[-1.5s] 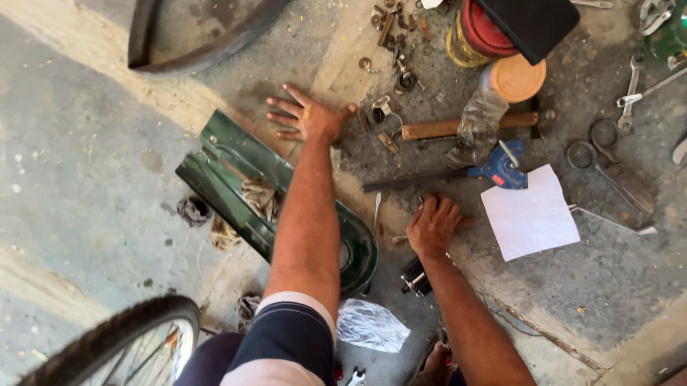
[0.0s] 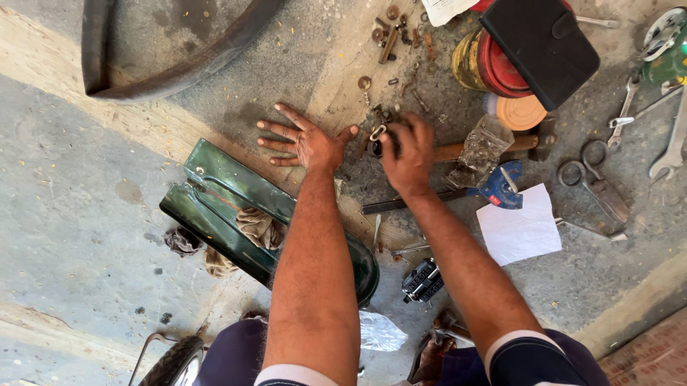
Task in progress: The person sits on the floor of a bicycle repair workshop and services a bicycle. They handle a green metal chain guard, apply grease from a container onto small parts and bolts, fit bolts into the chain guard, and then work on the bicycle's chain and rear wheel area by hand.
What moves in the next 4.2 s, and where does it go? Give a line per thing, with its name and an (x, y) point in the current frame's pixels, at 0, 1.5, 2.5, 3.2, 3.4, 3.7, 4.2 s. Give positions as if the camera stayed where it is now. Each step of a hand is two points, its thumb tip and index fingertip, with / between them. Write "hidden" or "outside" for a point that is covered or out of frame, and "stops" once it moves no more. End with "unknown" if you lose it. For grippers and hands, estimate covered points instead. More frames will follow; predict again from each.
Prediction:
left hand: (358, 129)/(274, 107) (355, 133)/(271, 111) (352, 133)/(270, 110) (340, 133)/(259, 111) (340, 135)/(258, 112) (343, 134)/(260, 112) (347, 134)/(264, 112)
right hand: (384, 134)/(390, 124) (417, 80)/(423, 67) (409, 135)/(412, 137) (418, 165)/(415, 163) (420, 160)/(413, 167) (442, 145)/(445, 137) (395, 148)/(393, 133)

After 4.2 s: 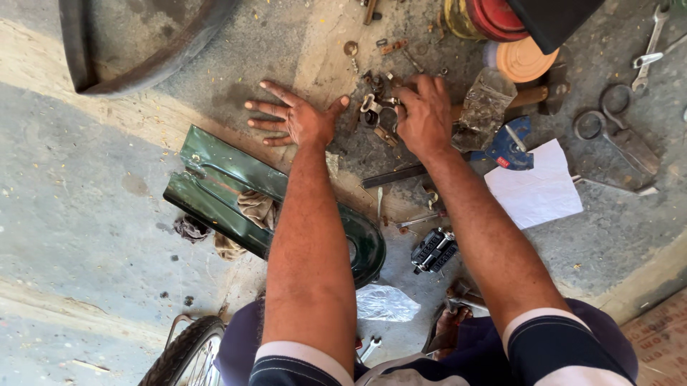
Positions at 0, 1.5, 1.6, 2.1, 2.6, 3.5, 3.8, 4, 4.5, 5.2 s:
metal ring clamp bracket: (374, 106) (393, 132) (395, 128) (393, 145) (397, 148) (385, 119) (435, 177) (489, 199) (479, 241) (479, 235)
left hand: (348, 100)/(260, 85) (352, 101)/(263, 86) (353, 102)/(264, 86) (353, 102)/(264, 87) (354, 102)/(264, 87) (351, 101)/(263, 86) (339, 96)/(254, 80) (330, 91)/(246, 73) (433, 235)/(427, 209) (441, 245)/(438, 229)
right hand: (399, 110)/(395, 93) (393, 132)/(398, 123) (392, 135)/(397, 125) (434, 115)/(403, 137) (438, 103)/(410, 134) (387, 125)/(388, 117) (436, 182)/(431, 172) (492, 204)/(484, 196) (466, 246)/(470, 240) (469, 303)/(474, 289)

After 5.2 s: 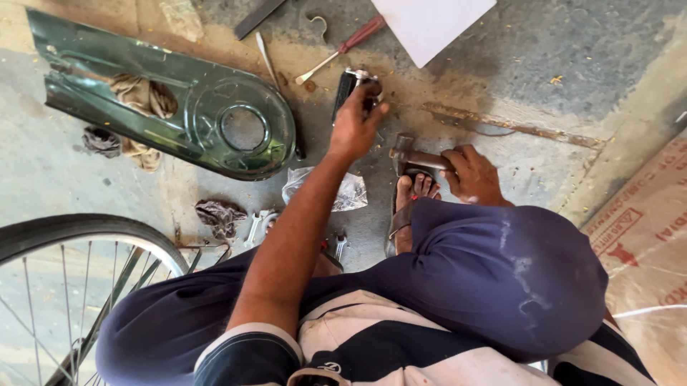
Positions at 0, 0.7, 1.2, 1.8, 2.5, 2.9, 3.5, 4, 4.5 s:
metal ring clamp bracket: (420, 76) (426, 76) (442, 74) (444, 71) (445, 67) (446, 65) (442, 82) stops
small short-handled hammer: (423, 159) (465, 113) (467, 95) (471, 79) (473, 92) (472, 76) (498, 105) (464, 104) (478, 101)
left hand: (384, 106)/(376, 89) (417, 98)/(412, 52) (430, 92)/(429, 50) (433, 86)/(433, 45) (430, 86)/(434, 45) (431, 84)/(436, 47) (448, 90)/(432, 59) (434, 90)/(430, 65) (434, 90)/(430, 64)
right hand: (443, 174)/(445, 155) (462, 140)/(469, 131) (467, 124)/(471, 114) (472, 107)/(481, 94) (471, 117)/(479, 105) (469, 108)/(480, 97) (488, 132)/(488, 128) (462, 132)/(464, 120) (469, 129)/(473, 120)

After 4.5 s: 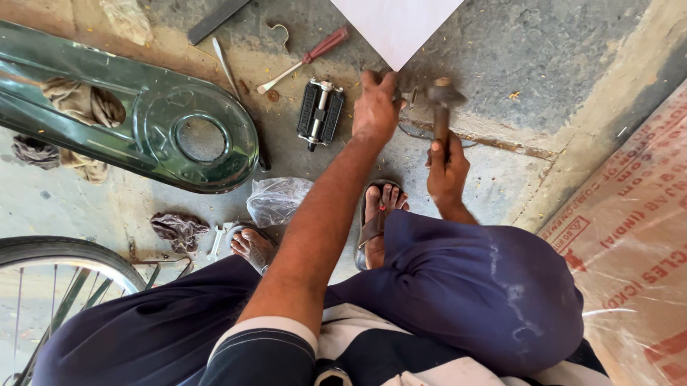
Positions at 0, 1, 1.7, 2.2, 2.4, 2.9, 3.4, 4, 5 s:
metal ring clamp bracket: (406, 98) (395, 107) (366, 96) (106, 1) outside outside outside stops
small short-handled hammer: (442, 116) hidden hidden (442, 130) stops
left hand: (401, 102)/(396, 76) (388, 112)/(393, 94) (361, 86)/(361, 78) outside outside outside outside outside outside
right hand: (434, 142)/(437, 132) (410, 94)/(402, 82) (399, 94)/(393, 87) (383, 67)/(389, 45) (341, 76)/(334, 46) outside outside outside outside

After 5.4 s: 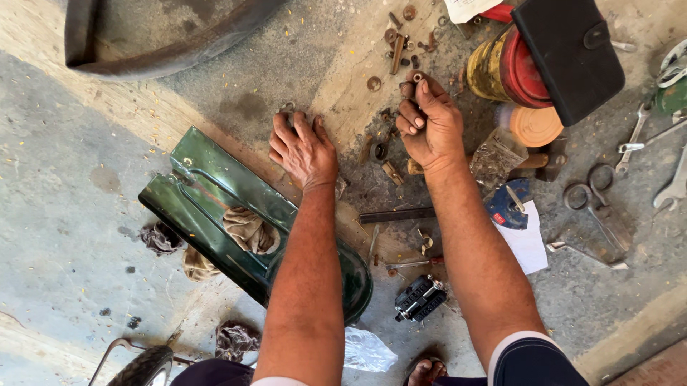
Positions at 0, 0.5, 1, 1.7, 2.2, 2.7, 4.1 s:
metal ring clamp bracket: (287, 110) (287, 110) (287, 111) (287, 110) hidden hidden (470, 323)
small metal nut: (418, 77) (403, 89) hidden hidden hidden hidden hidden
left hand: (319, 121)/(300, 113) (318, 121)/(300, 113) (318, 120)/(300, 114) (319, 122)/(301, 113) (319, 122)/(300, 114) (310, 107)/(291, 104) (464, 311)/(465, 294)
right hand: (427, 85)/(415, 80) (404, 97)/(411, 84) (424, 45)/(429, 24) (436, 45)/(446, 10) (400, 155)/(401, 142) (442, 303)/(430, 289) (475, 301)/(471, 288)

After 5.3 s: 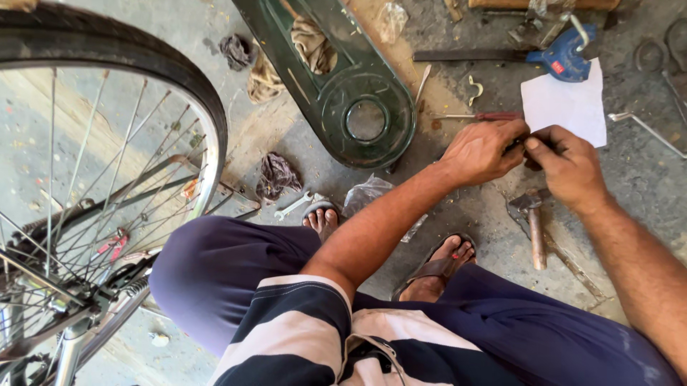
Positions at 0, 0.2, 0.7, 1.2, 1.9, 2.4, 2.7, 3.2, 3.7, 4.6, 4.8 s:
green metal chain guard: (327, 66) (327, 66) (327, 66) (327, 66) (327, 66) (394, 7) (545, 40) (560, 55) (515, 77) (554, 71) (558, 71)
metal ring clamp bracket: (521, 144) (525, 142) (497, 194) (472, 197) (440, 200) stops
left hand: (520, 152)/(521, 135) (522, 148)/(524, 133) (496, 203)/(492, 195) (450, 222)/(452, 211) (309, 82)/(270, 90) (344, 50)/(344, 55) (438, 70)/(436, 70) (452, 80)/(450, 82) (462, 82)/(457, 75) (434, 38)/(419, 4) (433, 38)/(417, 8)
right hand: (530, 141)/(526, 144) (539, 139)/(531, 148) (539, 134)/(542, 136) (518, 147)/(522, 143) (514, 146)/(515, 143) (538, 121)/(535, 120) (650, 38)/(678, 16) (602, 77)/(603, 54) (514, 173)/(503, 96) (485, 157)/(536, 110) (487, 156)/(536, 110)

